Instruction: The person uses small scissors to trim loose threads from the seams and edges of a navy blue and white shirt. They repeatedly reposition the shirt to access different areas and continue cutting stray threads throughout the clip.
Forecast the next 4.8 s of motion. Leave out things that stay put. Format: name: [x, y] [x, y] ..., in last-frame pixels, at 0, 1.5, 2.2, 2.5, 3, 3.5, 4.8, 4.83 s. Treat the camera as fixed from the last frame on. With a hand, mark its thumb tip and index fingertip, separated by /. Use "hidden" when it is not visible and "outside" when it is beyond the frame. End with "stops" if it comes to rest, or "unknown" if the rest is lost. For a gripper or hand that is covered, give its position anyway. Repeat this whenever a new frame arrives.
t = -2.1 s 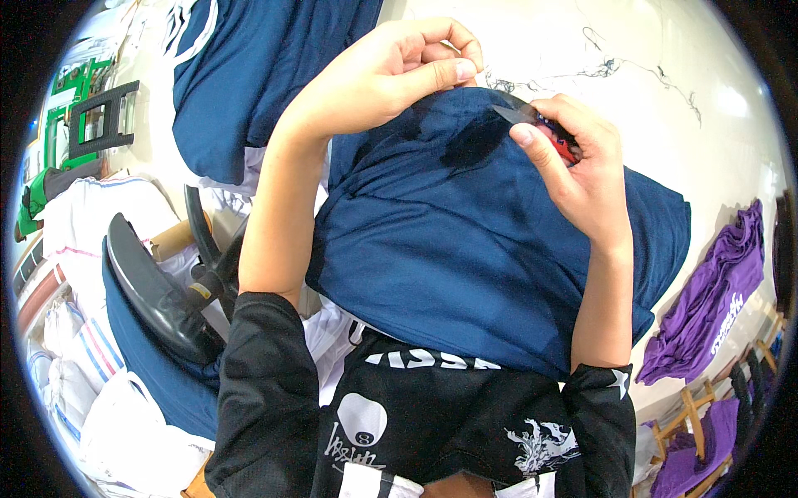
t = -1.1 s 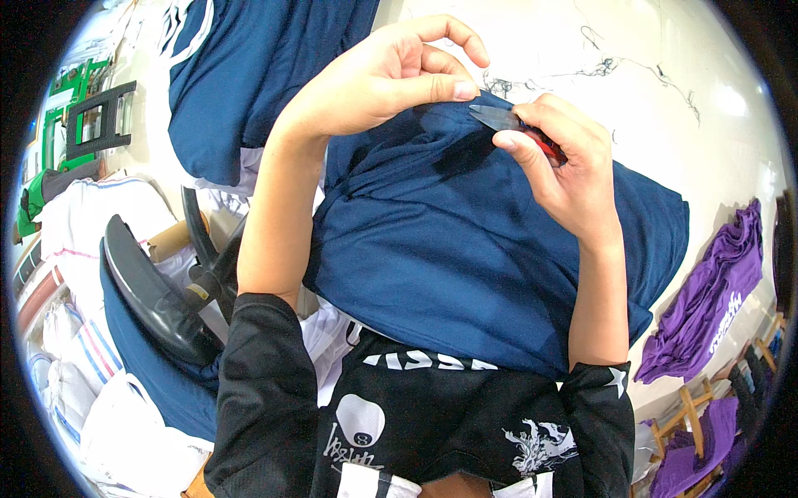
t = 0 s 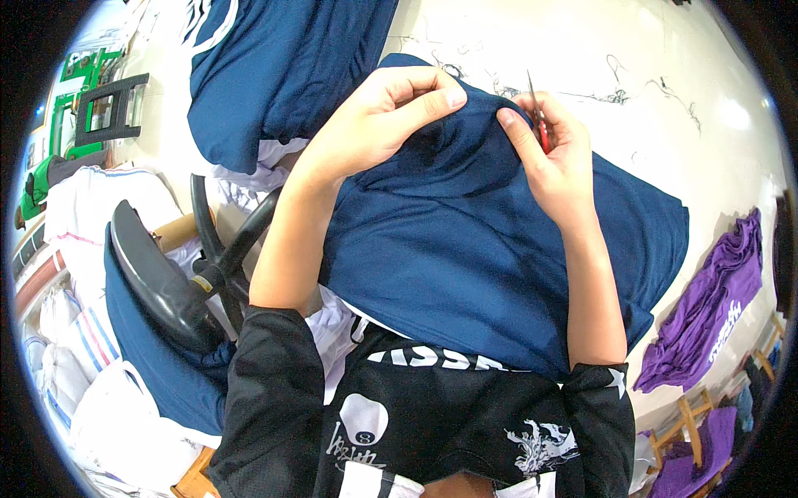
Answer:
small red-handled thread scissors: [539, 121] [528, 141] [526, 140] [540, 134] [448, 190] [520, 138] [556, 146] [559, 149]
navy blue shirt with white trim: [480, 230] [479, 232] [483, 231] [484, 230] [476, 253] [477, 247] [477, 258] [476, 259]
left hand: [458, 102]/[453, 120] [461, 106]/[474, 93] [470, 107]/[481, 96] [468, 103]/[479, 89] [427, 121]/[433, 117] [414, 171]/[422, 125] [443, 162]/[459, 143] [442, 161]/[459, 140]
right hand: [500, 115]/[507, 112] [495, 155]/[522, 135] [497, 149]/[520, 133] [499, 125]/[510, 111] [446, 185]/[439, 158] [475, 154]/[465, 130] [507, 148]/[505, 134] [508, 152]/[508, 136]

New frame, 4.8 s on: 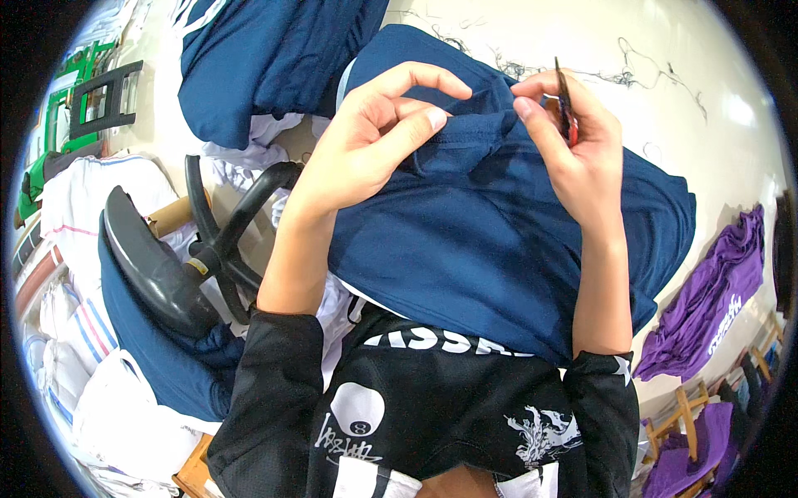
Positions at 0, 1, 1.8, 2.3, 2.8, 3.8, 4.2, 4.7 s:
small red-handled thread scissors: [567, 112] [555, 116] [523, 133] [514, 137] [514, 134] [549, 106] [529, 112] [533, 109]
left hand: [444, 120]/[462, 100] [477, 146]/[482, 126] [465, 108]/[469, 105] [471, 112]/[475, 113] [469, 104]/[474, 106] [460, 116]/[460, 81] [459, 117]/[459, 99] [470, 117]/[466, 115]
right hand: [513, 113]/[514, 98] [493, 119]/[493, 119] [499, 149]/[516, 132] [489, 154]/[505, 140] [495, 134]/[512, 136] [495, 109]/[497, 102] [475, 131]/[483, 110] [483, 122]/[487, 115]

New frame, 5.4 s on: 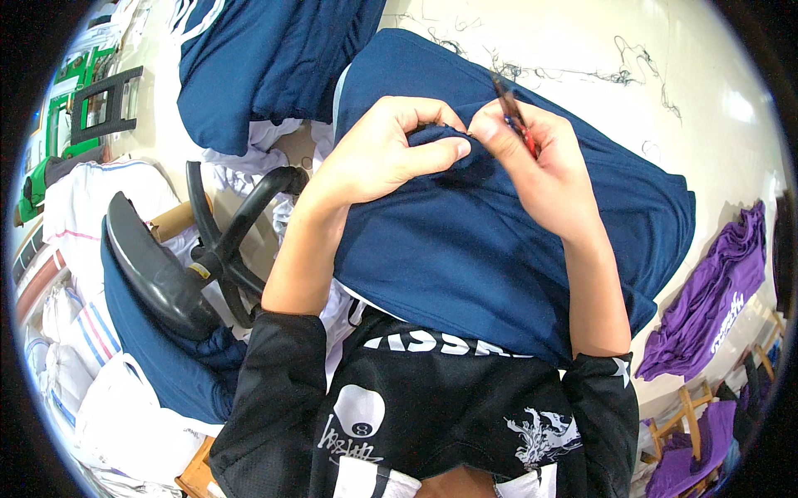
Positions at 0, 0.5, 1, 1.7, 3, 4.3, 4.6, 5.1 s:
small red-handled thread scissors: [514, 116] [517, 107] [508, 115] [499, 132] [496, 131] [501, 132] [496, 121] [626, 156]
navy blue shirt with white trim: [480, 228] [480, 229] [480, 228] [479, 227] [479, 226] [480, 226] [479, 224] [496, 202]
left hand: [461, 158]/[460, 151] [460, 159]/[458, 151] [458, 143]/[451, 143] [450, 142]/[445, 133] [458, 144]/[451, 134] [461, 141]/[451, 141] [461, 137]/[450, 140] [338, 76]/[334, 51]
right hand: [476, 125]/[476, 142] [475, 124]/[478, 155] [478, 128]/[484, 124] [478, 144]/[492, 135] [477, 139]/[489, 135] [479, 133]/[491, 138] [479, 121]/[487, 131] [623, 158]/[629, 149]

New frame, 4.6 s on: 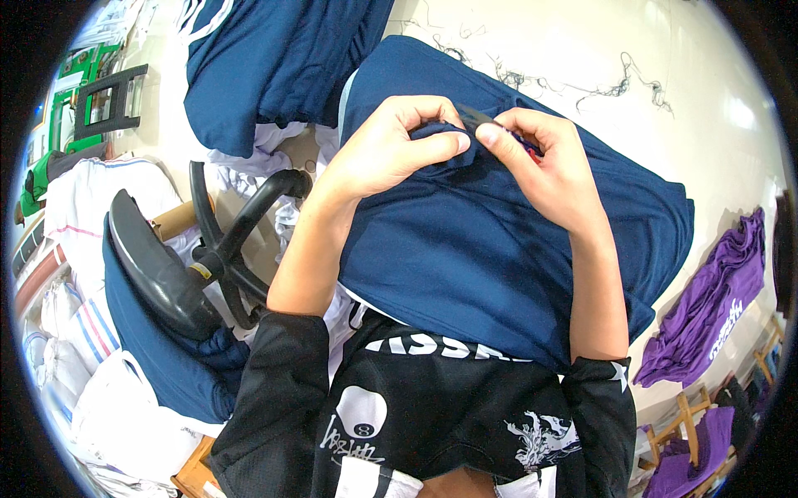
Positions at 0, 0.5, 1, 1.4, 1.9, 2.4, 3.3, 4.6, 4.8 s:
small red-handled thread scissors: [501, 129] [627, 165] [623, 194] [609, 211] [606, 214] [641, 246] [676, 303] [672, 296] [669, 295]
navy blue shirt with white trim: [481, 230] [498, 208] [500, 207] [500, 207] [500, 207] [500, 207] [531, 240] [518, 247] [517, 247]
left hand: [467, 144]/[456, 147] [348, 80]/[344, 55] outside/[566, 497] outside/[600, 496] outside/[621, 493] [653, 213]/[670, 198] [673, 261]/[671, 264] [659, 276]/[651, 261] [654, 273]/[647, 258]
right hand: [485, 129]/[492, 139] [624, 166]/[630, 157] [629, 203]/[634, 192] [615, 222]/[622, 209] [608, 221]/[617, 208] [633, 240]/[637, 248] [671, 292]/[668, 280] [652, 280]/[657, 274] [651, 280]/[657, 273]

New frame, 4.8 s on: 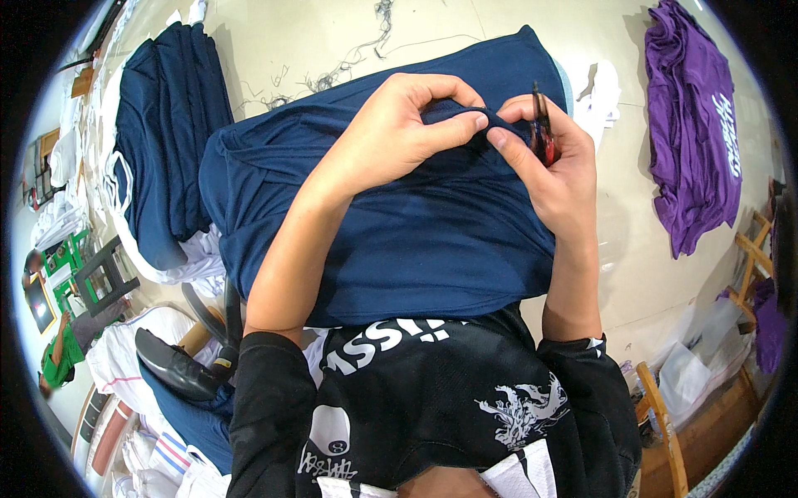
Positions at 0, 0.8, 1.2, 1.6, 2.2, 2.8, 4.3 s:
small red-handled thread scissors: [544, 128] [526, 127] [520, 113] [520, 110] [548, 94] [534, 145] [571, 107]
navy blue shirt with white trim: [411, 208] [414, 209] [414, 210] [413, 210] [414, 211] [417, 217] [398, 180]
left hand: [482, 123]/[477, 119] [478, 141]/[478, 131] [477, 147]/[476, 141] [485, 147]/[480, 139] [495, 142]/[492, 143] [484, 122]/[482, 120] [221, 144]/[208, 147]
right hand: [495, 134]/[502, 120] [494, 120]/[496, 122] [490, 120]/[490, 127] [488, 110]/[487, 117] [509, 92]/[506, 96] [525, 150]/[528, 151] [536, 116]/[547, 76]

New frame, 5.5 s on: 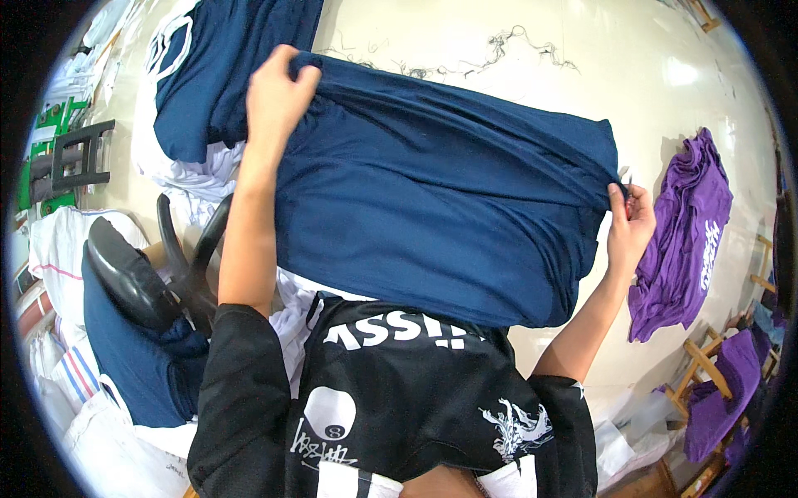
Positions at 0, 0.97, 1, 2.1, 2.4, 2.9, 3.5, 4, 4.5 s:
small red-handled thread scissors: [628, 200] [641, 266] [641, 252] [376, 48] [358, 74] [391, 45] [389, 62] [376, 72] [379, 50]
navy blue shirt with white trim: [436, 193] [415, 237] [415, 237] [381, 182] [379, 187] stops
left hand: [306, 66]/[293, 55] [229, 160]/[238, 160] [245, 134]/[251, 132] [298, 82]/[286, 75] [285, 102]/[276, 81] [319, 100]/[323, 86] [322, 91]/[327, 88] [334, 82]/[336, 80] [338, 89]/[346, 84]
right hand: [615, 186]/[621, 187] [624, 272]/[618, 270] [624, 247]/[618, 246] [349, 64]/[346, 49] [333, 82]/[329, 71] [367, 57]/[360, 61] [367, 71]/[365, 67] [344, 86]/[347, 77] [356, 67]/[353, 62]

